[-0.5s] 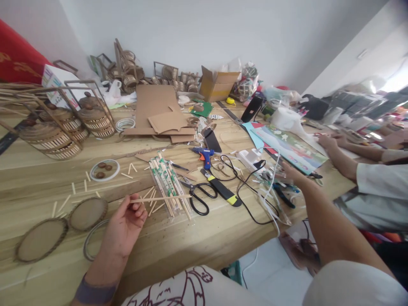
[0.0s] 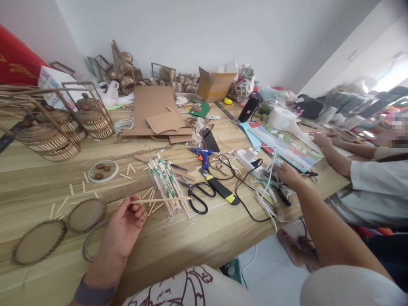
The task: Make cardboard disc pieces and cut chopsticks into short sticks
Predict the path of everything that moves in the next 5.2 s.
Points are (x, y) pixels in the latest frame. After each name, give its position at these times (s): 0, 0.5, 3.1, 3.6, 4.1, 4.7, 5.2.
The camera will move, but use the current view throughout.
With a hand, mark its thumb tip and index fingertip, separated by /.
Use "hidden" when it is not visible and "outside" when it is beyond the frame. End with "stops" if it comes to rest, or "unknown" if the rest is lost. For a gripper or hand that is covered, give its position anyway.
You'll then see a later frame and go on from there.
long bare wooden chopstick: (162, 200) (162, 200) (164, 206) (159, 206) (170, 219) (171, 216) (172, 191)
long bare wooden chopstick: (162, 199) (162, 199) (167, 206) (163, 206) (172, 219) (173, 219) (176, 203)
clear and green chopstick wrappers: (286, 166) (312, 151) hidden hidden hidden hidden hidden
left hand: (132, 200)/(136, 198) (131, 199)/(135, 198) (131, 197)/(143, 200) (124, 200)/(140, 204) (142, 203)/(148, 209) (148, 203)/(150, 197) (145, 213)/(148, 218)

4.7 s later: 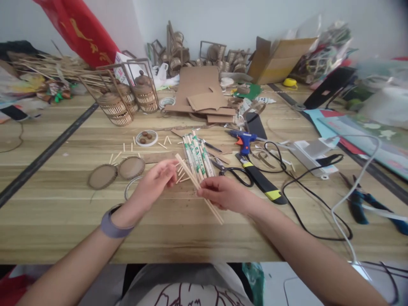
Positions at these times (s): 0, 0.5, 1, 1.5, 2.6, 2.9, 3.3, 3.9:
long bare wooden chopstick: (198, 188) (202, 167) (199, 160) (198, 163) (179, 151) (172, 148) (174, 150) (176, 155)
long bare wooden chopstick: (201, 188) (205, 177) hidden hidden (188, 162) stops
short wooden stick piece: hidden (182, 173) (191, 178) (194, 182) (189, 180) (188, 176) (188, 178) (188, 181)
left hand: (179, 167)/(181, 165) (174, 180)/(175, 186) (191, 176)/(189, 184) (196, 181)/(198, 191) (191, 174)/(193, 182) (189, 173)/(194, 177) (188, 171)/(192, 175) (187, 172)/(191, 176)
right hand: (197, 191)/(205, 200) (201, 177)/(206, 182) (190, 165)/(192, 166) (187, 173)/(194, 177) (188, 182)/(194, 181) (187, 182)/(193, 194) (184, 183)/(191, 199) (185, 186)/(190, 192)

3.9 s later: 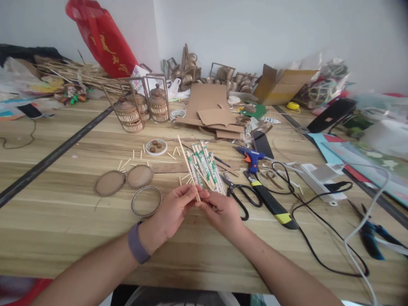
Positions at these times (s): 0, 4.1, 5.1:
white paper strip: (391, 247) hidden outside
right hand: (196, 201)/(198, 208) (348, 244)/(329, 240) outside

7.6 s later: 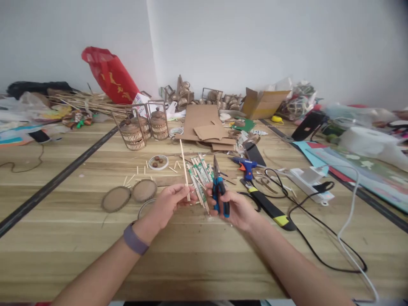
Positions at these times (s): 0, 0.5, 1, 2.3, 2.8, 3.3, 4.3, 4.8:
long bare wooden chopstick: (185, 170) (190, 177) (195, 183) (202, 190) (203, 188) stops
blue-handled pliers: (219, 187) (214, 198) (212, 207) (209, 211) stops
short wooden stick piece: (188, 195) (187, 203) (190, 209) (192, 216) stops
left hand: (193, 188)/(195, 193) (194, 195)/(195, 202) (199, 201)/(196, 212) (204, 206)/(200, 218) (204, 207)/(199, 219) (204, 206)/(199, 219) (203, 206)/(198, 220) (201, 206)/(196, 219)
right hand: (221, 200)/(212, 187) (215, 207)/(206, 203) (213, 220)/(210, 221) (213, 222)/(199, 215) (211, 226)/(204, 223) (212, 224)/(204, 222) (213, 227)/(204, 223) (210, 223)/(202, 223)

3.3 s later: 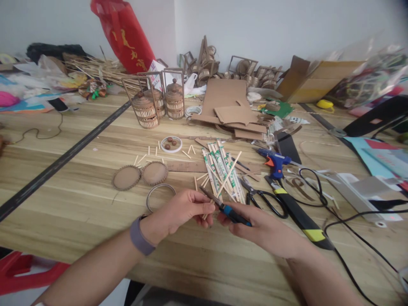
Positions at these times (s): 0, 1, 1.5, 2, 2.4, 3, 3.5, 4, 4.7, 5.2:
long bare wooden chopstick: (224, 184) (224, 184) (225, 182) (223, 184) (223, 185) (225, 183) (221, 150) (241, 192) (243, 195) (234, 202)
blue-handled pliers: (227, 210) (227, 211) (224, 211) (225, 210) (225, 211) (225, 211) (229, 203) (229, 199) (232, 200) (230, 211)
left hand: (222, 207)/(213, 218) (221, 207)/(211, 220) (218, 206)/(210, 217) (219, 203)/(211, 216) (218, 204)/(212, 215) (219, 204)/(213, 214) (207, 186)/(206, 198) (210, 204)/(208, 211) (214, 202)/(210, 214) (225, 205)/(221, 221)
right hand: (229, 227)/(217, 222) (229, 232)/(218, 223) (225, 224)/(216, 222) (227, 228)/(213, 216) (227, 231)/(213, 217) (224, 226)/(221, 224) (224, 215)/(217, 207) (226, 200)/(222, 193) (225, 200)/(228, 205) (224, 214)/(216, 196)

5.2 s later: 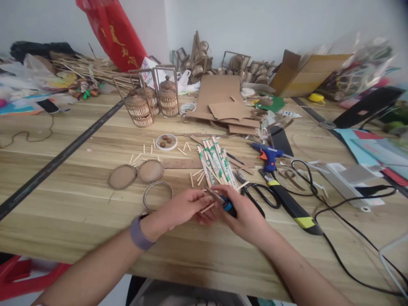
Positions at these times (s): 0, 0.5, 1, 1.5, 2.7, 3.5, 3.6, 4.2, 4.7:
long bare wooden chopstick: (228, 195) (227, 187) (209, 176) (202, 168) (219, 183) (223, 187) stops
blue-handled pliers: (225, 203) (226, 204) (216, 200) (227, 198) (223, 208) (223, 208) (223, 208) (223, 210) (223, 206)
short wooden stick piece: (208, 207) (204, 202) (200, 197) (196, 192) (205, 202) hidden hidden hidden hidden
left hand: (219, 198)/(216, 214) (221, 203)/(215, 215) (216, 196)/(215, 200) (207, 182)/(206, 192) (216, 198)/(212, 212) (216, 203)/(210, 218) (216, 204)/(210, 219) (214, 206)/(207, 220) (217, 198)/(214, 213)
right hand: (219, 207)/(211, 190) (218, 203)/(212, 184) (206, 206)/(210, 182) (212, 204)/(214, 194) (213, 215)/(211, 221) (211, 219)/(207, 225) (211, 221)/(208, 222) (214, 215)/(216, 218) (215, 215)/(215, 219)

